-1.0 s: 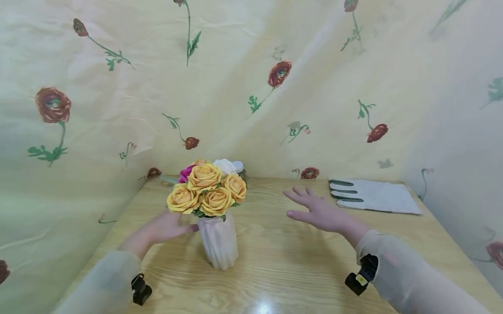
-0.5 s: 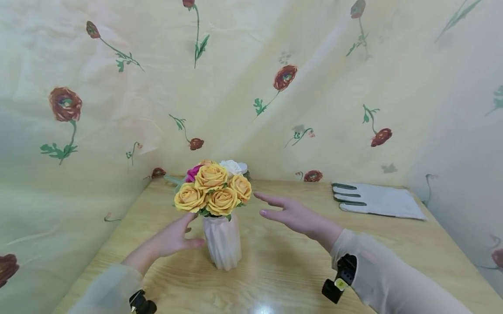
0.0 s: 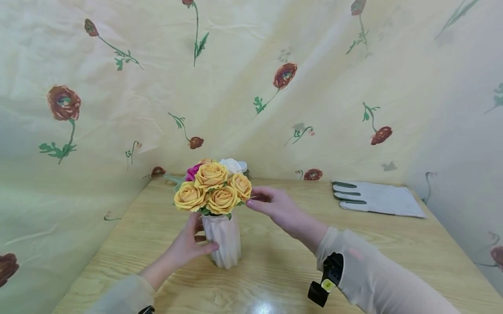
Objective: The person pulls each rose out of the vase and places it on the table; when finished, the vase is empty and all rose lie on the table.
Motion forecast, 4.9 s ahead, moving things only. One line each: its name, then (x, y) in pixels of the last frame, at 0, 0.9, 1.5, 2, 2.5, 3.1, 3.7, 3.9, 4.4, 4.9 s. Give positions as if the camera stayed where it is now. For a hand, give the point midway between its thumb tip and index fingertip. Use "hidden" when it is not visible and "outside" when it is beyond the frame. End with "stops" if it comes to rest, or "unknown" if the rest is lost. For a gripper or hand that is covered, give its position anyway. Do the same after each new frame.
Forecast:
yellow rose: (241, 186) (240, 186) (247, 176) (250, 170) (261, 158) (292, 148) (325, 146) (333, 149) (354, 165) (354, 173)
right hand: (253, 198) (241, 194) (247, 180) (247, 178) (258, 165) (286, 155) (313, 152) (321, 153) (344, 166) (345, 177)

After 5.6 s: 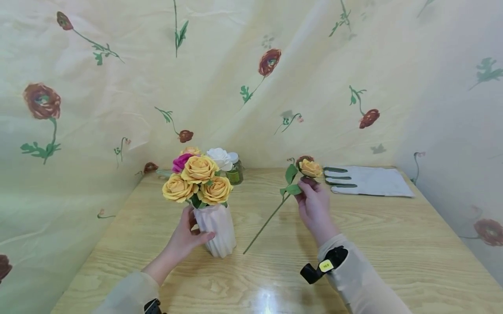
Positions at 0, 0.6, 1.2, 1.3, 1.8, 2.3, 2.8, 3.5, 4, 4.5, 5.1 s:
yellow rose: (310, 169) (283, 179) (270, 188) (268, 189) (263, 194) (264, 200) stops
right hand: (309, 180) (288, 190) (276, 199) (274, 200) (270, 204) (271, 210) (280, 205) (264, 189) (242, 181) (228, 181) (228, 179)

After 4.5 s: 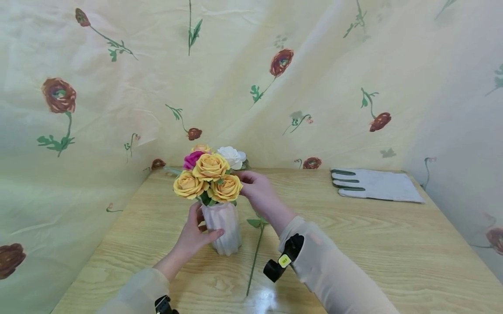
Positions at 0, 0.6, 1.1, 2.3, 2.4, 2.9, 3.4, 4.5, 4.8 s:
white rose: (231, 157) (231, 157) (229, 157) (250, 146) (253, 145) (259, 140) (273, 136) (319, 139) (330, 147)
right hand: (237, 180) (237, 178) (236, 177) (249, 162) (250, 161) (257, 156) (267, 152) (308, 147) (320, 151)

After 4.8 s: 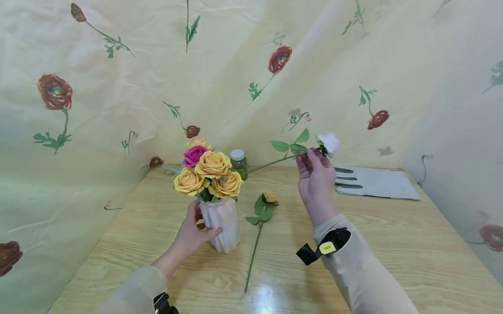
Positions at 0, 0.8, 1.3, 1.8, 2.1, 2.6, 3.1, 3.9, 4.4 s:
white rose: (329, 145) (327, 155) (304, 172) (295, 184) (290, 191) (280, 195) (277, 195) hidden hidden
right hand: (319, 149) (323, 165) (306, 184) (300, 197) (295, 203) (286, 208) (286, 206) (275, 187) (252, 186)

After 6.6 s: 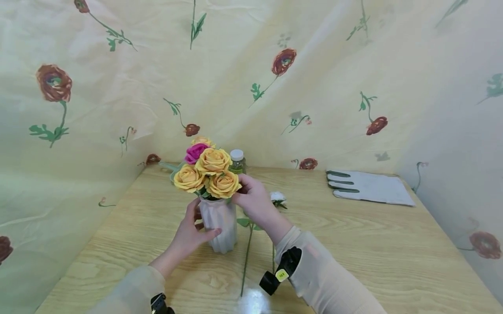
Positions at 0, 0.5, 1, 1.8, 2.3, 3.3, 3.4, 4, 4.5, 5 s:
yellow rose: (223, 184) (234, 164) (232, 166) (253, 142) (279, 132) (332, 138) (338, 140) (354, 147) (330, 155) (309, 180)
right hand: (235, 190) (238, 170) (235, 171) (255, 151) (278, 146) (328, 148) (332, 149) (349, 156) (332, 167) (315, 192)

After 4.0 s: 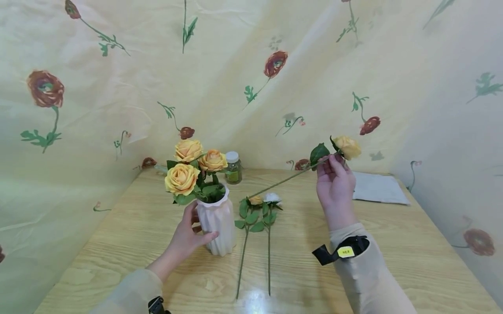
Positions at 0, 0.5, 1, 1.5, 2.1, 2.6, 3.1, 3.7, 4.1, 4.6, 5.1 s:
yellow rose: (346, 147) (323, 156) (303, 180) (294, 191) (288, 197) (282, 198) (282, 200) stops
right hand: (341, 156) (325, 167) (309, 193) (300, 201) (295, 208) (291, 208) (291, 209) (284, 196) (269, 185) (244, 181) (225, 181)

